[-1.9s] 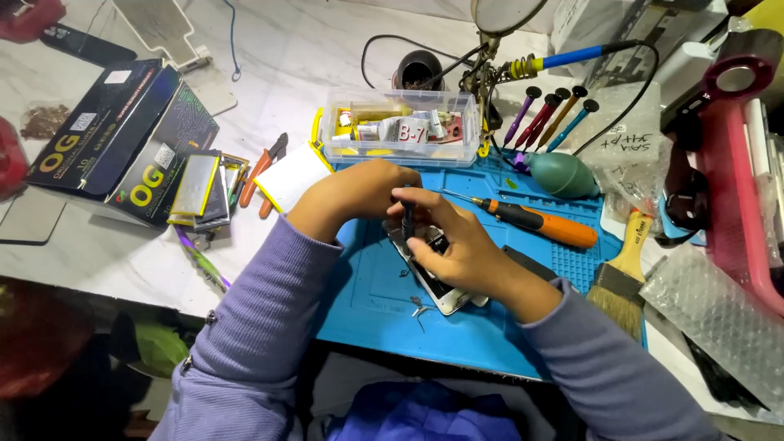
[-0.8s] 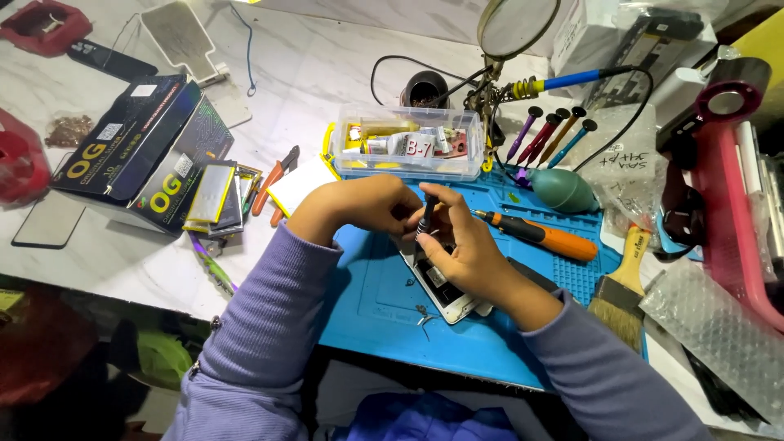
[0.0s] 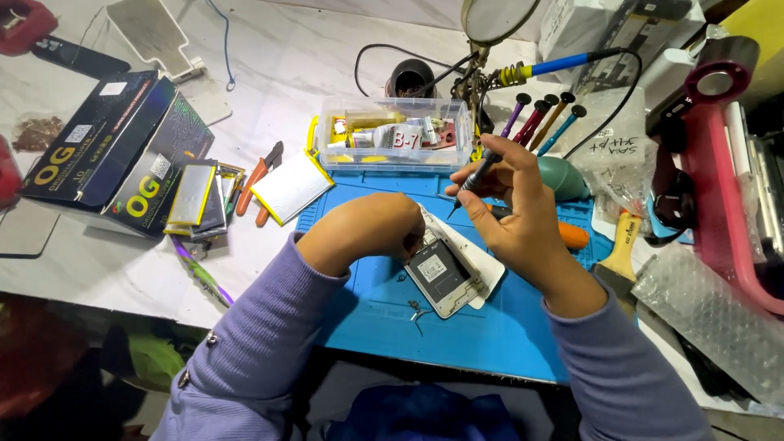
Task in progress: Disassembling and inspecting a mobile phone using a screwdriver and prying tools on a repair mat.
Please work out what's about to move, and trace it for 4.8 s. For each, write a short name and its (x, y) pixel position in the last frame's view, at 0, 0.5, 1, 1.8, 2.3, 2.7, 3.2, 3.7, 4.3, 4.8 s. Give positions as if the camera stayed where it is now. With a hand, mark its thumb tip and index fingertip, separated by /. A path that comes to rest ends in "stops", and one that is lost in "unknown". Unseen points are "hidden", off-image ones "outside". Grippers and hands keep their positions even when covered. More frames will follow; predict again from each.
white smartphone without back cover: (436, 269) (437, 270) (432, 259) (438, 249) (473, 186) (458, 187) (425, 163) (450, 182) (440, 178) (445, 185)
black precision screwdriver: (474, 180) (474, 181) (471, 205) (482, 238) (517, 202) (542, 227) (530, 186) (474, 233) (513, 286) (477, 260)
left hand: (402, 257)/(407, 253) (401, 260)/(406, 255) (387, 239)/(406, 187) (397, 250)/(438, 190) (446, 148)/(511, 148) (414, 144)/(494, 151) (385, 116)/(451, 117) (411, 137)/(491, 151) (398, 130)/(474, 112) (405, 138)/(478, 119)
right hand: (464, 194)/(488, 136) (463, 198)/(484, 142) (458, 225)/(474, 173) (469, 256)/(469, 242) (481, 207)/(491, 194) (534, 214)/(523, 199) (526, 207)/(536, 205) (461, 242)/(474, 225) (504, 281)/(522, 288) (465, 260)/(471, 244)

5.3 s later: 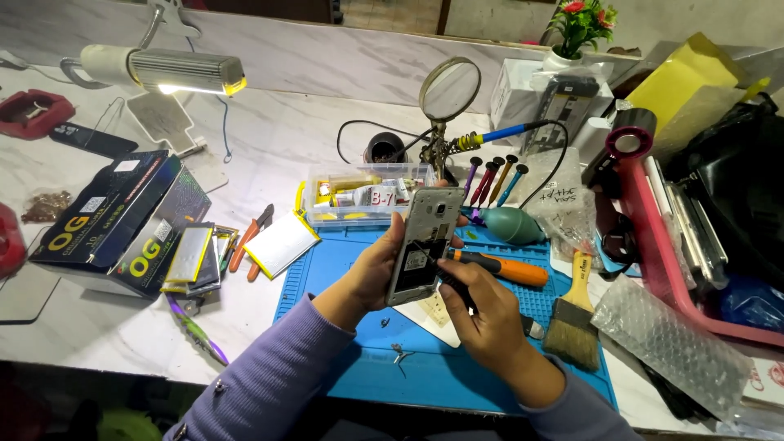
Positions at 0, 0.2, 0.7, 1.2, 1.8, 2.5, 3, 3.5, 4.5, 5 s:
white smartphone without back cover: (424, 244) (425, 246) (429, 232) (435, 229) (437, 231) (433, 233) (426, 246) (448, 252) (459, 243) (462, 244)
black precision screwdriver: (456, 285) (455, 287) (454, 282) (456, 280) (454, 280) (459, 277) (476, 259) (484, 266) stops
left hand: (396, 213)/(461, 216) (398, 216)/(453, 196) (422, 237)/(450, 197) (429, 228)/(451, 194) (432, 229)/(454, 192) (432, 228)/(457, 194) (426, 223)/(449, 190) (462, 259)/(461, 201) (474, 270)/(462, 208) (473, 271)/(463, 211)
right hand: (444, 291)/(444, 263) (443, 292)/(441, 266) (463, 268)/(438, 265) (472, 257)/(444, 282) (465, 261)/(443, 281) (446, 283)/(447, 259) (465, 269)/(460, 251) (451, 274)/(472, 254) (449, 271)/(463, 252) (449, 273)/(458, 249)

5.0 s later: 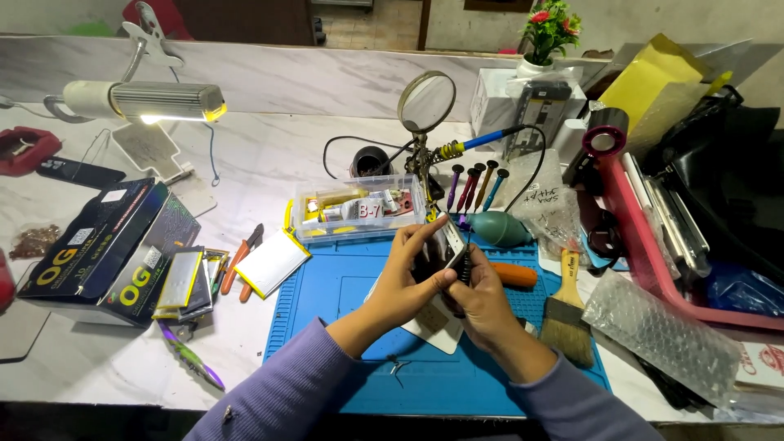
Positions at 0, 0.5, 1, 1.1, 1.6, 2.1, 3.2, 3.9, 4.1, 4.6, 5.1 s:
white smartphone without back cover: (446, 249) (418, 239) (405, 260) (405, 260) (407, 264) (408, 262) (402, 262) (411, 262) (429, 270) (435, 271) (391, 247)
black precision screwdriver: (464, 268) (460, 270) (448, 279) (448, 280) (452, 282) (447, 291) (447, 283) (468, 268) (463, 268) (463, 269) (451, 275)
left hand: (459, 274)/(445, 217) (427, 237)/(424, 200) (405, 217)/(431, 252) (408, 220)/(434, 251) (411, 226)/(436, 253) (424, 233)/(436, 215) (422, 235)/(431, 212) (427, 242)/(431, 212) (447, 255)/(447, 219) (454, 267)/(444, 219) (384, 211)/(397, 195)
right hand: (435, 278)/(443, 254) (440, 284)/(445, 256) (434, 280)/(428, 258) (434, 278)/(427, 258) (436, 278)/(427, 259) (445, 271)/(428, 278) (428, 293)/(445, 251) (438, 273)/(438, 264) (434, 277)/(435, 270) (434, 278)/(438, 276) (428, 280)/(430, 276)

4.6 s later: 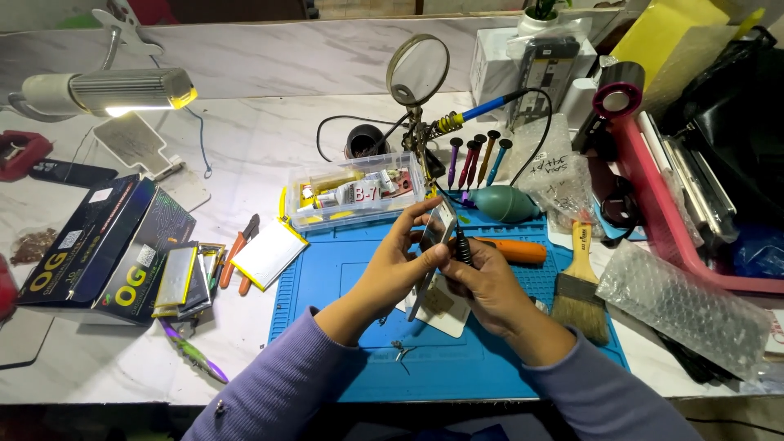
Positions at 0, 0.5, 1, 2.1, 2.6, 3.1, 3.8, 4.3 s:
white smartphone without back cover: (432, 255) (385, 232) (398, 240) (400, 244) (417, 236) stops
black precision screwdriver: (463, 250) (451, 256) (453, 247) (481, 237) (476, 232) (472, 235) (478, 242) (473, 247)
left hand: (451, 250)/(439, 198) (374, 195)/(390, 176) (380, 195)/(427, 203) (388, 198)/(439, 215) (425, 245)/(434, 202) (418, 237)/(433, 202) (421, 244)/(431, 206) (422, 245)/(432, 205)
right hand: (432, 261)/(438, 259) (427, 264)/(430, 259) (450, 249)/(442, 234) (466, 232)/(465, 215) (476, 234)/(464, 221) (466, 232)/(461, 235) (459, 247)/(477, 229) (482, 219)/(458, 242)

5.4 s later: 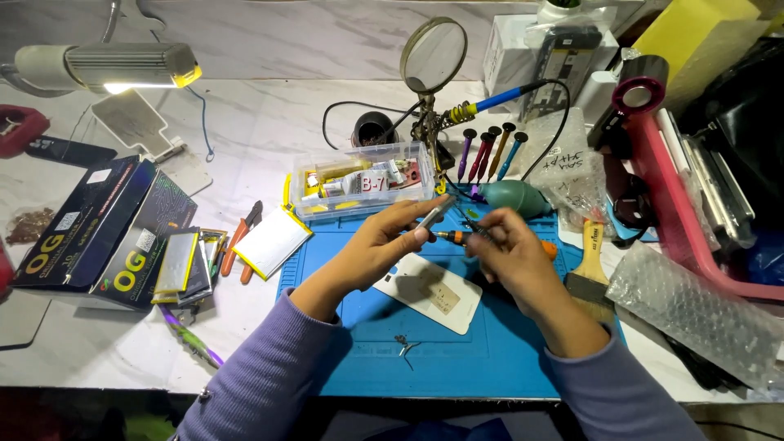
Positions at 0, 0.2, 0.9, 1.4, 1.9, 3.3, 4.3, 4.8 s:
white smartphone without back cover: (426, 222) (410, 242) (420, 260) (458, 265) (457, 271) (438, 284) (404, 250) (396, 237)
black precision screwdriver: (479, 230) (484, 243) (503, 224) (501, 224) (495, 219) (495, 231) (482, 245) (473, 249)
left hand: (427, 229)/(442, 195) (421, 222)/(439, 199) (431, 232)/(456, 213) (467, 307)/(475, 235) (466, 316)/(482, 246) (462, 298)/(472, 227) (403, 205)/(426, 188) (389, 180)/(437, 207)
right hand: (471, 239)/(477, 228) (493, 219)/(477, 220) (481, 230)/(510, 207) (477, 234)/(505, 204) (484, 239)/(500, 208) (475, 237)/(506, 202) (477, 253)/(494, 215) (467, 250)/(472, 225)

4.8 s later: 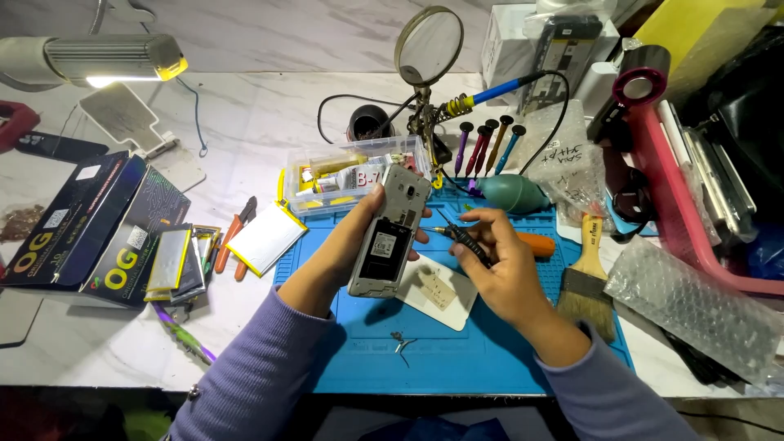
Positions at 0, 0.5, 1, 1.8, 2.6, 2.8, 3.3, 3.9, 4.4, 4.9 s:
white smartphone without back cover: (390, 233) (396, 244) (396, 245) (405, 243) (403, 247) (404, 247) (401, 247) stops
left hand: (381, 175)/(432, 202) (399, 197)/(441, 217) (408, 214)/(436, 196) (415, 235)/(428, 199) (418, 232)/(430, 198) (417, 234)/(429, 198) (417, 234)/(427, 199) (418, 232)/(428, 199) (417, 234)/(427, 201) (411, 231)/(426, 198)
right hand: (462, 245)/(466, 220) (463, 233)/(459, 216) (465, 235)/(461, 219) (475, 227)/(452, 243) (458, 242)/(479, 223) (471, 225)/(464, 244) (472, 215)/(459, 226) (458, 239)/(461, 229) (444, 256)/(466, 234) (469, 226)/(450, 246)

